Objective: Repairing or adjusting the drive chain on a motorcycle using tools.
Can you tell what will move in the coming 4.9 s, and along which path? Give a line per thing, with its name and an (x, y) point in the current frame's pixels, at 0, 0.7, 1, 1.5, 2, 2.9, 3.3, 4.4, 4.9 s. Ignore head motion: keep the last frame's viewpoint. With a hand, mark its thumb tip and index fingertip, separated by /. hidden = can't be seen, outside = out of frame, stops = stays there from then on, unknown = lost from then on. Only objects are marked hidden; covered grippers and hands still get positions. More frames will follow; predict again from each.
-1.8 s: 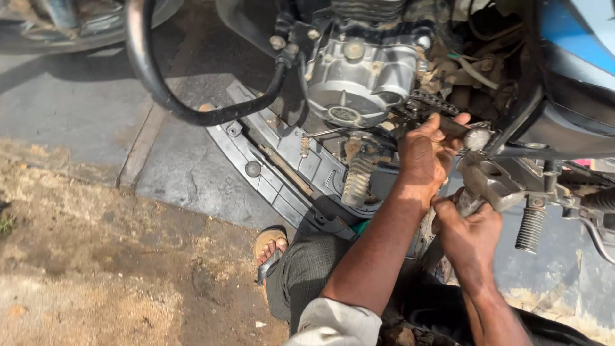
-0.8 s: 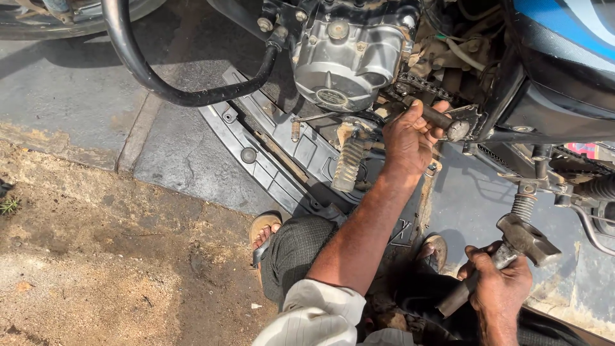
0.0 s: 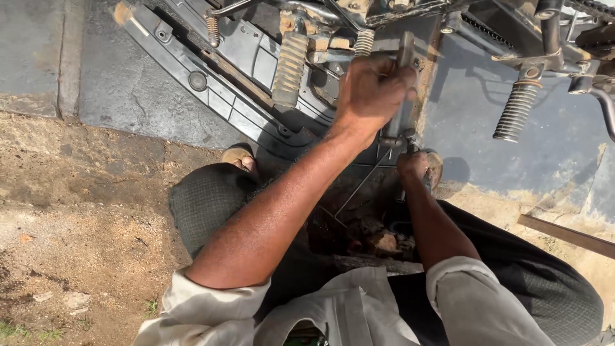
metal-handled hammer: (411, 149) (425, 133) (429, 133) (416, 158) stops
small silver spanner: hidden (388, 135) (391, 144) (338, 42) (332, 1) (338, 3) (341, 1) hidden hidden
left hand: (403, 70)/(399, 86) (380, 144)/(373, 142) (397, 135)/(385, 144) (324, 10)/(339, 23) outside/(309, 5) outside outside/(318, 0) outside outside
right hand: (403, 157)/(410, 159) (395, 141)/(395, 143) (407, 137)/(412, 138) (342, 46)/(340, 7) (319, 15)/outside (324, 7)/outside outside outside outside

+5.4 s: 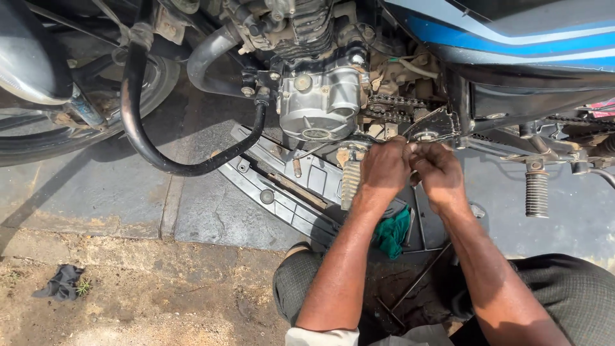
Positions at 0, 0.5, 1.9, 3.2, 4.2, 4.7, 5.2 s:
small silver spanner: (411, 147) (395, 140) hidden (383, 131) (378, 127) (382, 140) (380, 123)
left hand: (404, 144)/(403, 152) (388, 143)/(386, 129) (389, 124)/(385, 130) (382, 123)/(387, 134) (375, 126)/(383, 137) (381, 123)/(380, 139) (380, 122)/(384, 131)
right hand: (414, 155)/(408, 150) (406, 147)/(402, 147) (378, 149)/(377, 152) (386, 148)/(380, 147) (383, 143)/(375, 143) (381, 147)/(387, 140) (376, 141)/(376, 144)

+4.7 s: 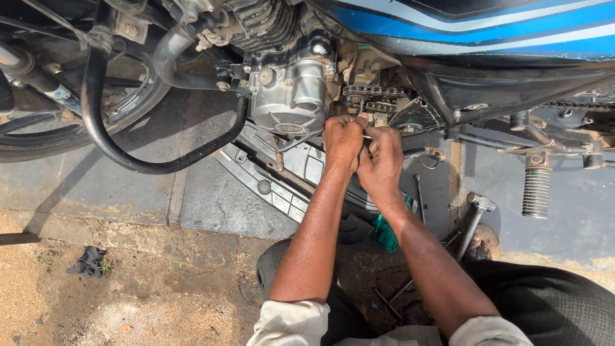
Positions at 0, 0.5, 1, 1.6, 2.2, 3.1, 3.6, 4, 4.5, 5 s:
small silver spanner: (365, 133) (367, 114) (369, 111) (366, 105) (369, 105) (376, 125) (374, 105) hidden hidden hidden
left hand: (364, 115)/(364, 132) (367, 113)/(372, 123) (368, 109)/(372, 120) (371, 109)/(369, 121) (374, 108)/(371, 122) (375, 104)/(374, 117) (373, 98)/(379, 104) (366, 93)/(372, 99) (397, 147)/(392, 150) (413, 192)/(401, 190)
right hand: (363, 140)/(372, 133) (364, 134)/(364, 137) (388, 134)/(377, 138) (365, 135)/(373, 129) (368, 136)/(369, 137) (373, 130)/(378, 126) (368, 127)/(368, 129) (372, 131)/(378, 130) (391, 176)/(394, 174) (437, 214)/(437, 212)

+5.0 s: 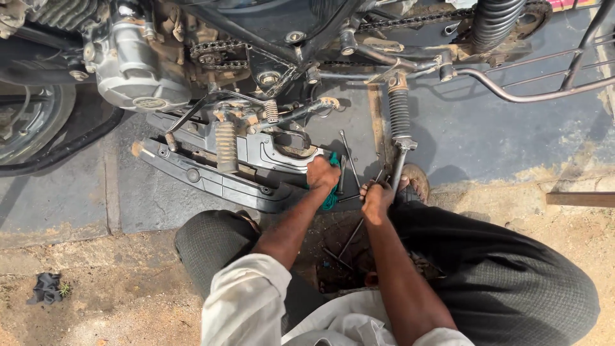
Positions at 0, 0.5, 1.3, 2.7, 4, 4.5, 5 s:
small silver spanner: hidden hidden (312, 157) (239, 91) (240, 100) (248, 95) (234, 94)
left hand: (337, 164)/(327, 166) (337, 153)/(334, 153) (307, 152)/(305, 158) (230, 107)/(234, 105) (240, 106)/(245, 117) (237, 125)/(216, 115) (235, 107)/(239, 115)
right hand: (369, 181)/(369, 179) (356, 196)/(355, 194) (313, 162)/(310, 155) (244, 98)/(242, 100) (238, 88)/(238, 95) (241, 90)/(244, 93) (236, 87)/(234, 95)

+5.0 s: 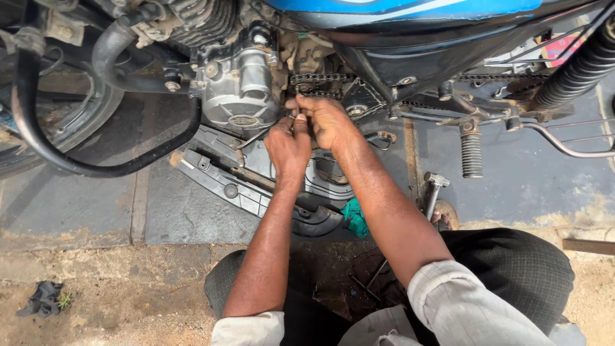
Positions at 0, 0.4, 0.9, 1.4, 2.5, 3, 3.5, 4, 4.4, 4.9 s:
small silver spanner: (297, 102) (296, 100) (302, 101) (300, 104) (304, 108) (293, 114) (287, 114) stops
left hand: (301, 115)/(300, 123) (303, 127)/(286, 120) (297, 123)/(288, 122) (296, 123)/(288, 122) (302, 119)/(296, 116) (297, 123)/(299, 133) (292, 125)/(292, 131) (292, 122)/(292, 130) (292, 124)/(292, 130) (296, 126)/(297, 126)
right hand: (298, 95)/(293, 102) (286, 92)/(295, 101) (301, 92)/(293, 98) (294, 92)/(296, 95) (302, 85)/(302, 90) (309, 85)/(304, 88) (310, 83)/(308, 84) (309, 84)/(308, 85) (309, 90)/(305, 91) (323, 89)/(323, 91)

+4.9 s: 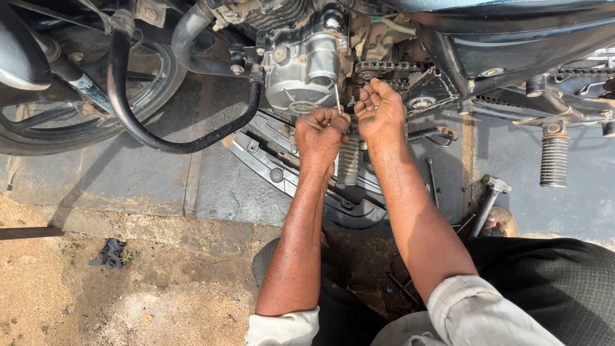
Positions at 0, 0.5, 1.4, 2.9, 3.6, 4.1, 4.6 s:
left hand: (347, 116)/(348, 117) (349, 116)/(349, 118) (349, 117)/(348, 118) (351, 114)/(349, 114) (347, 115)/(346, 117) (351, 113)/(348, 111) (347, 101)/(348, 88)
right hand: (375, 78)/(374, 81) (375, 74)/(375, 75) (374, 74)/(373, 79) (374, 75)/(386, 80) (370, 77)/(384, 82) (367, 89)/(383, 86) (367, 93)/(365, 85)

